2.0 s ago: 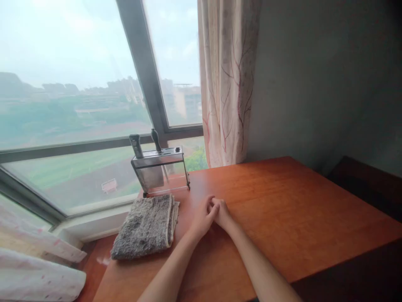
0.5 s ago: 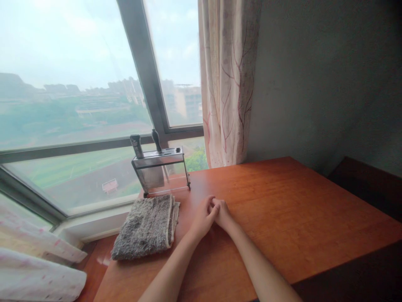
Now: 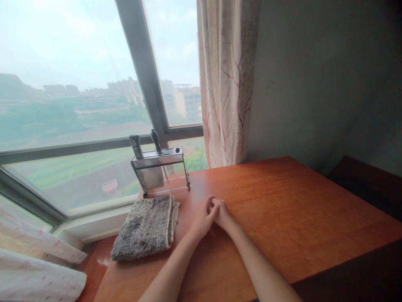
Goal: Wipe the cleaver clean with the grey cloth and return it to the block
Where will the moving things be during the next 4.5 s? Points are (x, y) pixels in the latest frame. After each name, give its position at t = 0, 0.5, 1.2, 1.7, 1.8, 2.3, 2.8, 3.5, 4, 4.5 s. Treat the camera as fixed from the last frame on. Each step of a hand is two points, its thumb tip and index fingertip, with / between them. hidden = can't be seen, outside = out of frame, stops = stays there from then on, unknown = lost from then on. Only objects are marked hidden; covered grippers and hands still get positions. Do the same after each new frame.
folded grey cloth: (147, 227) (147, 227) (147, 227) (147, 227) (147, 227) (147, 227) (147, 227) (159, 231) (195, 230) (211, 227)
left hand: (218, 206)/(217, 198) (218, 206)/(216, 198) (218, 206)/(216, 198) (218, 206)/(217, 198) (218, 206)/(217, 198) (218, 205)/(216, 198) (202, 198)/(200, 189) (166, 209)/(169, 200) (204, 206)/(204, 198) (213, 206)/(210, 198)
right hand: (208, 205)/(206, 209) (207, 205)/(206, 209) (207, 205)/(206, 210) (207, 205)/(206, 209) (207, 204)/(206, 209) (208, 205)/(206, 209) (208, 203)/(207, 212) (208, 203)/(206, 210) (214, 197)/(211, 194) (220, 201)/(214, 196)

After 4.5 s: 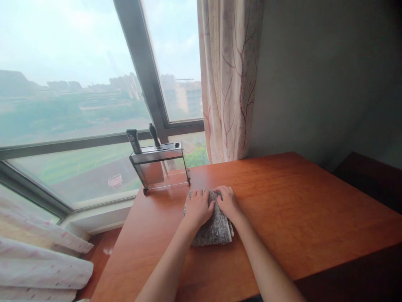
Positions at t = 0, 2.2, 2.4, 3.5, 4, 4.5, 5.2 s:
folded grey cloth: (210, 223) (212, 219) (212, 219) (212, 219) (212, 219) (212, 219) (212, 214)
metal and clear knife block: (161, 168) (186, 167) (200, 166) (202, 162) stops
black-handled steel cleaver: (146, 164) (172, 163) (187, 161) (190, 158) stops
right hand: (220, 197)/(214, 192) (209, 170)/(208, 152) (221, 168)/(220, 152) (221, 164)/(222, 147) (221, 165)/(223, 148) (224, 187)/(226, 180) (219, 198)/(222, 184)

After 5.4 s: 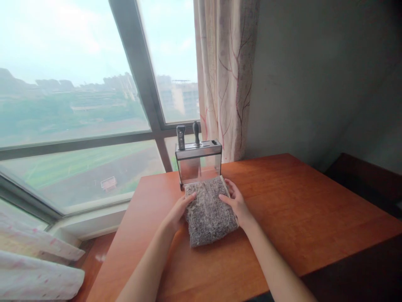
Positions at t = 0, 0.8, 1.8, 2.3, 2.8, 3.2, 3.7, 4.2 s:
black-handled steel cleaver: (187, 159) (187, 159) (187, 159) (187, 159) (187, 160) (188, 160) (190, 151) (187, 141)
left hand: (197, 195)/(199, 193) (195, 196)/(197, 191) (191, 188)/(188, 181) (176, 152)/(173, 143) (188, 127)/(186, 132) (186, 123)/(184, 130) (190, 113)/(188, 122) (184, 103)/(182, 113)
right hand: (221, 196)/(224, 181) (223, 203)/(214, 202) (217, 201)/(213, 198) stops

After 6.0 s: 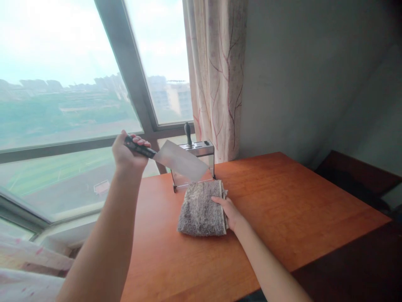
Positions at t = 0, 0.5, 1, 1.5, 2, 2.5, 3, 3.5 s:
folded grey cloth: (202, 209) (208, 203) (215, 200) (222, 195) (216, 196) (213, 195) (209, 200) (204, 206)
black-handled steel cleaver: (173, 158) (191, 186) (199, 187) (203, 187) (202, 183) (210, 191) (209, 191) (207, 191)
left hand: (127, 129)/(132, 138) (150, 176)/(154, 186) (174, 193)/(180, 194) (179, 197)/(189, 199) (179, 195)/(187, 195) (185, 200)/(195, 201) (186, 198)/(196, 202) (183, 197)/(193, 200)
right hand: (212, 198)/(210, 195) (218, 194)/(214, 187) (226, 186)/(219, 183) (229, 185)/(223, 180) (227, 189)/(219, 184) (225, 190)/(216, 185) (217, 194)/(210, 193) (212, 205)/(206, 198)

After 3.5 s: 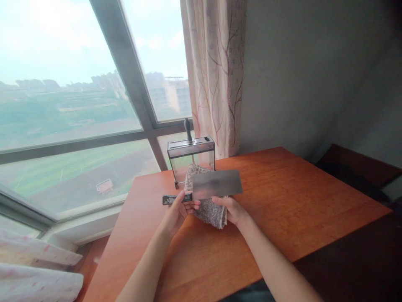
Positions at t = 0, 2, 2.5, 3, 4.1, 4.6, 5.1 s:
folded grey cloth: (206, 200) hidden hidden hidden (229, 184) (228, 186) (214, 198)
black-handled steel cleaver: (208, 186) (210, 194) (215, 199) (206, 191) (197, 180) (198, 181) (208, 191)
left hand: (185, 192)/(195, 196) (182, 191)/(189, 196) (188, 193)/(191, 201) (178, 190)/(185, 191) (172, 187)/(178, 189) (172, 188)/(180, 190) (180, 190)/(187, 190)

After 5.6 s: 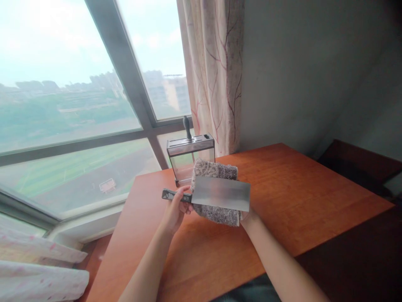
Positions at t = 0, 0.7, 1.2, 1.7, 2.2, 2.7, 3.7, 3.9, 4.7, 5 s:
folded grey cloth: (215, 195) (240, 175) (243, 174) (230, 170) (223, 175) (205, 191) (208, 188) (216, 181) (214, 185) (222, 178)
black-handled steel cleaver: (212, 193) (201, 180) (206, 180) (199, 179) (197, 179) (173, 200) (174, 201) (178, 198) (182, 201) (190, 200)
left hand: (183, 190)/(191, 189) (179, 189)/(186, 188) (185, 191)/(191, 190) (184, 192)/(190, 186) (186, 192)/(191, 184) (188, 193)/(194, 186) (189, 194)/(196, 189) (188, 193)/(193, 184) (196, 198)/(201, 191) (200, 200)/(204, 192)
right hand: (233, 186)/(227, 186) (246, 177)/(241, 168) (247, 175)/(241, 170) (227, 186)/(226, 171) (219, 194)/(216, 175) (206, 213)/(196, 194) (203, 213)/(196, 191) (210, 202)/(207, 182) (210, 207)/(203, 186) (216, 196)/(214, 177)

